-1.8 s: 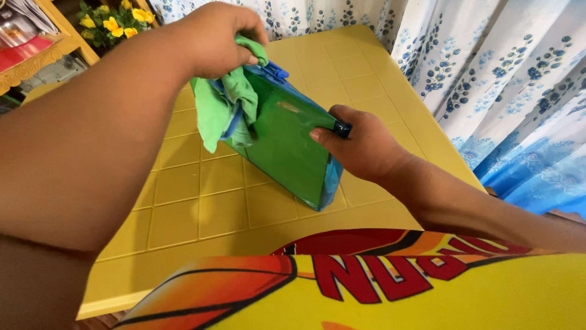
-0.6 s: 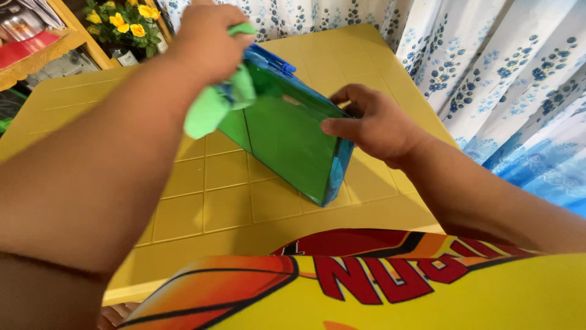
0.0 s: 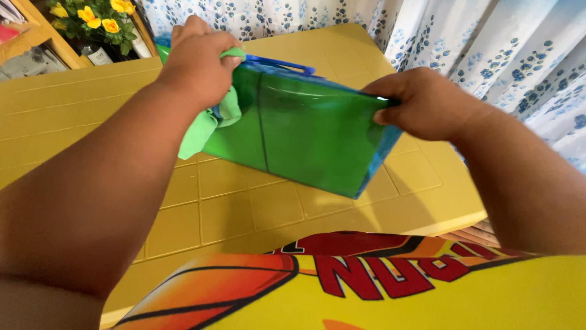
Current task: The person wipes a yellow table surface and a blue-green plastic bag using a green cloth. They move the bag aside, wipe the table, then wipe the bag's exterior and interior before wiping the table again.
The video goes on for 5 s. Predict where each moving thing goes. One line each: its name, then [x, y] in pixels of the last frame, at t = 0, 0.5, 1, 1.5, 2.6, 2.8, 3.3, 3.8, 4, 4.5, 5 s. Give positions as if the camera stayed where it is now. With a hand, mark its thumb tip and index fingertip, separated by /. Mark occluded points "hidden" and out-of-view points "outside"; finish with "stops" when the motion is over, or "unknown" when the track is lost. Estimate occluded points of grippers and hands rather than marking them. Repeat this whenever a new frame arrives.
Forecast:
green cloth: [211, 117] [267, 157] [241, 141] [250, 139] [277, 81] [296, 116] [236, 123] [241, 51] [236, 94] [206, 99] [242, 135]
blue-green plastic bag with handle: [279, 119] [285, 129] [287, 132] [297, 126] [295, 126] [293, 130] [297, 132] [302, 130] [301, 132] [304, 125] [299, 122]
left hand: [236, 61]/[238, 50] [300, 93]/[305, 76] [267, 69]/[266, 57] [273, 70]/[271, 57] [294, 3]/outside [333, 76]/[340, 44] [252, 62]/[250, 45] outside [330, 81]/[330, 53] [225, 47]/[220, 38] [290, 128]/[301, 100]
right hand: [379, 121]/[365, 97] [349, 131]/[368, 96] [324, 119]/[331, 74] [346, 77]/[339, 57] [330, 71]/[334, 79] [329, 77]/[328, 75] [329, 76]/[330, 85] [329, 84]/[339, 74] [320, 120]/[342, 107] [323, 122]/[344, 99] [327, 119]/[345, 92]

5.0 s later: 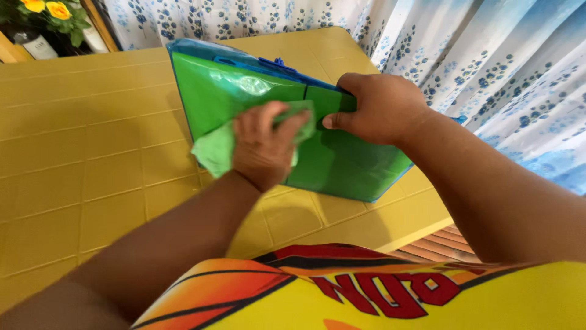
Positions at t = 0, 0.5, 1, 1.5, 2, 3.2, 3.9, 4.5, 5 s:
green cloth: [243, 139] [213, 129] [233, 159] [220, 196] [196, 206] [243, 205] [257, 207] [216, 231] [214, 168]
blue-green plastic bag with handle: [300, 126] [291, 133] [252, 141] [205, 165] [194, 173] [206, 165] [208, 159] [207, 162] [212, 161]
left hand: [291, 132]/[306, 104] [205, 77]/[178, 59] [254, 157]/[247, 127] [194, 156]/[167, 142] [148, 146]/[129, 138] [254, 205]/[231, 171] [239, 183]/[211, 156] [193, 204]/[176, 199] [191, 131]/[162, 105]
right hand: [329, 124]/[346, 97] [332, 143]/[327, 102] [307, 175]/[273, 120] [235, 176]/[214, 128] [189, 151]/[174, 121] [213, 123]/[206, 112] [213, 124]/[201, 113] [210, 127]/[202, 114] [217, 130]/[214, 116]

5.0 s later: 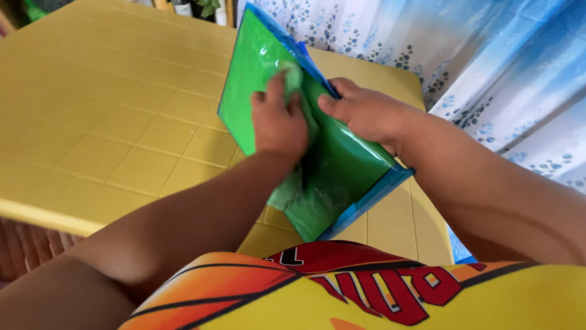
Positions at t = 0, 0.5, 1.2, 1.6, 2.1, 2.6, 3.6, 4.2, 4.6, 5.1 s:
green cloth: [295, 138] [294, 100] [271, 122] [259, 151] [310, 178] [271, 177] [316, 179] [246, 186] [208, 218] [202, 224]
blue-green plastic bag with handle: [302, 128] [318, 130] [332, 122] [333, 128] [329, 123] [311, 121] [354, 128] [308, 150] [285, 177] [286, 185]
left hand: [291, 100]/[280, 72] [297, 86]/[294, 56] [267, 69]/[258, 56] [251, 103]/[237, 95] [302, 131]/[283, 118] [271, 135]/[261, 112] [317, 134]/[317, 135] [278, 100]/[284, 110] [241, 139]/[217, 144] [241, 162]/[227, 167]
right hand: [321, 102]/[317, 94] [336, 143]/[345, 104] [362, 142]/[368, 99] [366, 144]/[373, 103] [358, 138]/[367, 98] [338, 145]/[341, 101] [371, 136]/[367, 96] [293, 160]/[282, 122] [339, 138]/[340, 140] [344, 171]/[336, 186]

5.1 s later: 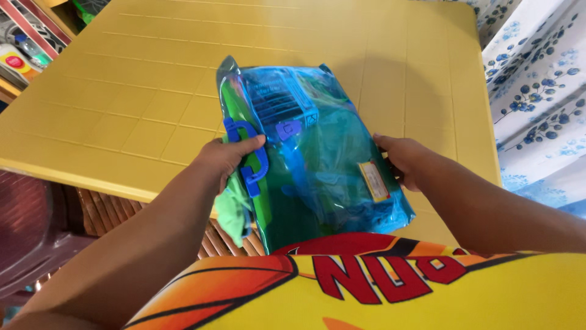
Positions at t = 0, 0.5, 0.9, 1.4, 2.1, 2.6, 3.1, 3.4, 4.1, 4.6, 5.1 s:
green cloth: [233, 204] [225, 195] [243, 194] [279, 175] [351, 148] [374, 133] [378, 104] [391, 75] [249, 150] [259, 146] [345, 159]
blue-green plastic bag with handle: [311, 158] [320, 160] [327, 161] [366, 151] [439, 139] [453, 126] [464, 123] [452, 112] stops
left hand: [262, 140]/[251, 146] [230, 148]/[233, 158] [275, 157]/[273, 158] [316, 137]/[318, 133] [399, 107]/[382, 110] [424, 96]/[393, 97] [397, 55]/[381, 51] [386, 28]/[394, 38] [232, 137]/[247, 119] [201, 131]/[202, 110] [230, 138]/[223, 133]
right hand: [375, 136]/[367, 153] [374, 135]/[370, 158] [378, 127]/[365, 154] [429, 126]/[402, 147] [519, 108]/[480, 134] [523, 94]/[497, 115] [501, 75]/[522, 58] [432, 61]/[411, 61] [258, 111]/[241, 119] [257, 92]/[261, 96] [312, 176]/[318, 134]

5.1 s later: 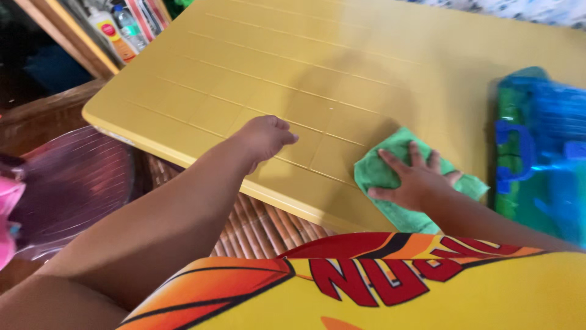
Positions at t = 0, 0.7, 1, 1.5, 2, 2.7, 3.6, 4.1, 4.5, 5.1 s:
green cloth: [407, 179] [413, 133] [387, 134] [431, 159] [535, 173] [512, 159] [560, 208] [543, 207] [497, 145] [468, 86]
left hand: [294, 138]/[285, 131] [289, 178]/[268, 123] [289, 165]/[274, 139] [302, 169]/[300, 119] [305, 157]/[305, 109] [322, 150]/[317, 120] [345, 140]/[327, 96] [350, 137]/[341, 81] [329, 110]/[321, 52] [316, 95]/[316, 44]
right hand: [370, 190]/[382, 147] [390, 125]/[401, 104] [377, 120]/[382, 102] [410, 151]/[420, 134] [504, 158]/[544, 146] [516, 159]/[534, 131] [549, 195]/[582, 188] [510, 193]/[549, 186] [470, 143]/[501, 126] [445, 83]/[471, 69]

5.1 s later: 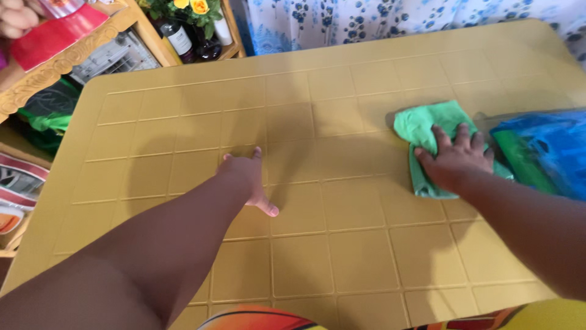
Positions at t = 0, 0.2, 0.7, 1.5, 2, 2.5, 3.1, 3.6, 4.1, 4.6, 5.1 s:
green cloth: [441, 147] [423, 130] [335, 173] [346, 101] [287, 165] [402, 146] [402, 157] [365, 226] [523, 217] [362, 279] [304, 247]
left hand: [274, 217]/[254, 146] [273, 216]/[254, 145] [275, 215]/[255, 145] [271, 220]/[254, 146] [274, 215]/[249, 141] [270, 253]/[246, 183] [287, 287]/[259, 223] [297, 305]/[275, 233] [299, 303]/[275, 235] [348, 270]/[322, 214] [353, 313]/[336, 224]
right hand: [415, 150]/[436, 124] [395, 134]/[416, 110] [349, 167]/[340, 149] [328, 127]/[333, 101] [317, 172]/[297, 164] [379, 180]/[386, 147] [419, 175]/[409, 149] [357, 257]/[356, 225] [491, 221]/[504, 197] [360, 259]/[364, 236] [410, 257]/[416, 206]

